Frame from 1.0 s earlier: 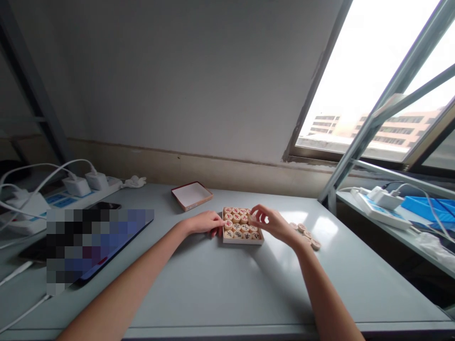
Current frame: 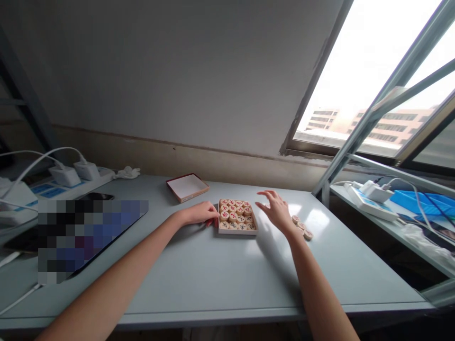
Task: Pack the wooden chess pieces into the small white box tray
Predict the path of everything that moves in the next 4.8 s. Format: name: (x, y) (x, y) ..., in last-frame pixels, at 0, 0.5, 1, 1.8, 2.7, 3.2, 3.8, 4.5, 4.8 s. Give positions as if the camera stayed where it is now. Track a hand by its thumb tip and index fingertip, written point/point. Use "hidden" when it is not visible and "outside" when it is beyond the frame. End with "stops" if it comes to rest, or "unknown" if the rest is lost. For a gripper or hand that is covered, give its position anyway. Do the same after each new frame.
round wooden chess piece: hidden (261, 211) (244, 217) (241, 219) stops
round wooden chess piece: hidden hidden hidden hidden hidden hidden hidden (266, 204) (226, 216)
right hand: (257, 203)/(257, 196) (260, 208)/(261, 208) (244, 221)/(245, 216) (245, 220)/(248, 222) (254, 217)/(254, 214) (251, 220)/(252, 214) (280, 205)/(282, 202) (267, 206)/(266, 201) (229, 219)/(226, 210)

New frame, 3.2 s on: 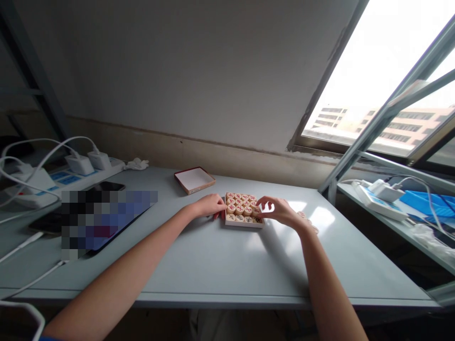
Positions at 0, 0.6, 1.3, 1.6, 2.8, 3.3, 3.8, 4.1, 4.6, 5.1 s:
round wooden chess piece: hidden hidden (273, 198) (234, 208) (230, 211) stops
round wooden chess piece: hidden hidden hidden hidden (302, 229) (275, 203) (239, 211) stops
round wooden chess piece: hidden hidden hidden hidden hidden hidden (308, 226) (308, 226) (299, 219) (292, 215)
right hand: (258, 213)/(258, 208) (287, 200)/(288, 197) (274, 200)/(272, 195) (237, 211)/(234, 202) (305, 230)/(296, 215) (274, 208)/(274, 207) (243, 214)/(240, 208) (247, 212)/(246, 214) (294, 212)/(297, 207) (288, 212)/(287, 212)

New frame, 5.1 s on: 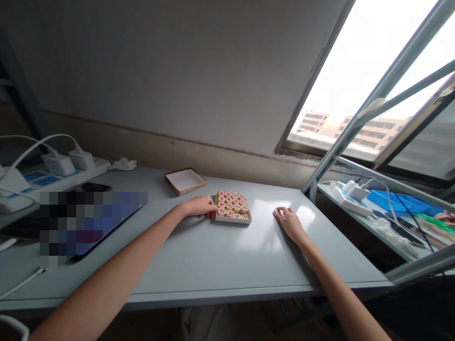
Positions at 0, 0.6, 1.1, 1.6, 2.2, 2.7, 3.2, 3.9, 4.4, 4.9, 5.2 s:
cardboard box lid: (186, 180) (186, 180) (186, 180) (186, 180) (186, 180) (186, 180) (186, 180) (186, 180) (186, 180) (184, 180) (215, 169)
round wooden chess piece: (278, 214) (243, 214) (238, 214) stops
left hand: (217, 211)/(213, 221) (217, 210)/(213, 221) (217, 210)/(213, 221) (217, 210)/(213, 221) (217, 210)/(213, 221) (217, 211)/(213, 221) (216, 210)/(213, 221) (216, 210)/(213, 221) (216, 210)/(213, 221) (198, 190)/(199, 184) (212, 178)/(212, 176)
right hand: (274, 212)/(273, 211) (242, 215)/(241, 208) (251, 208)/(248, 206) (250, 213)/(247, 207) (247, 216)/(244, 209) (248, 213)/(250, 211) (247, 214)/(247, 211) (251, 211)/(249, 213) (253, 210)/(251, 213) (255, 209)/(254, 212) (260, 202)/(257, 201)

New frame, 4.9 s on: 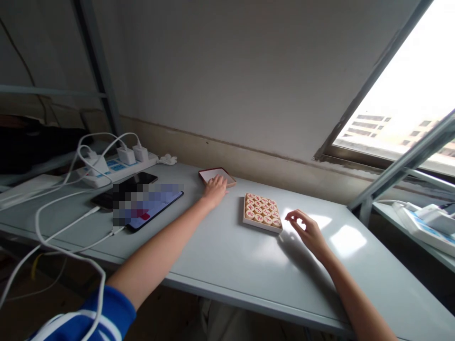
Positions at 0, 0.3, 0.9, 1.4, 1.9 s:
cardboard box lid: (217, 178) (249, 170) (266, 199) (269, 198) (257, 207)
left hand: (228, 189)/(230, 184) (245, 178)/(244, 177) (251, 192)/(247, 180) (254, 193)/(251, 181) (251, 200)/(249, 189)
right hand: (289, 218)/(287, 221) (296, 211)/(291, 209) (279, 210)/(289, 194) (285, 212)/(289, 197) (264, 210)/(266, 201)

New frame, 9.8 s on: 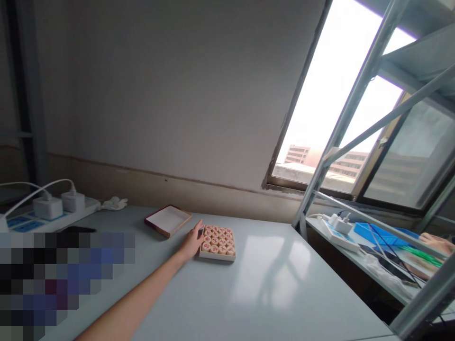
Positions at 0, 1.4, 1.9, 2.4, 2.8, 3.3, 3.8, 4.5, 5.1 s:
round wooden chess piece: (229, 232) (229, 232) (229, 232) (229, 232) (229, 232) (239, 231) (249, 226) (243, 234) (245, 237)
left hand: (202, 235)/(203, 218) (202, 234)/(204, 221) (203, 236)/(207, 225) (205, 242)/(212, 229) (206, 238)/(211, 232) (222, 238)/(223, 248) (216, 235)/(214, 257) (207, 228)/(210, 233) (208, 228)/(210, 245)

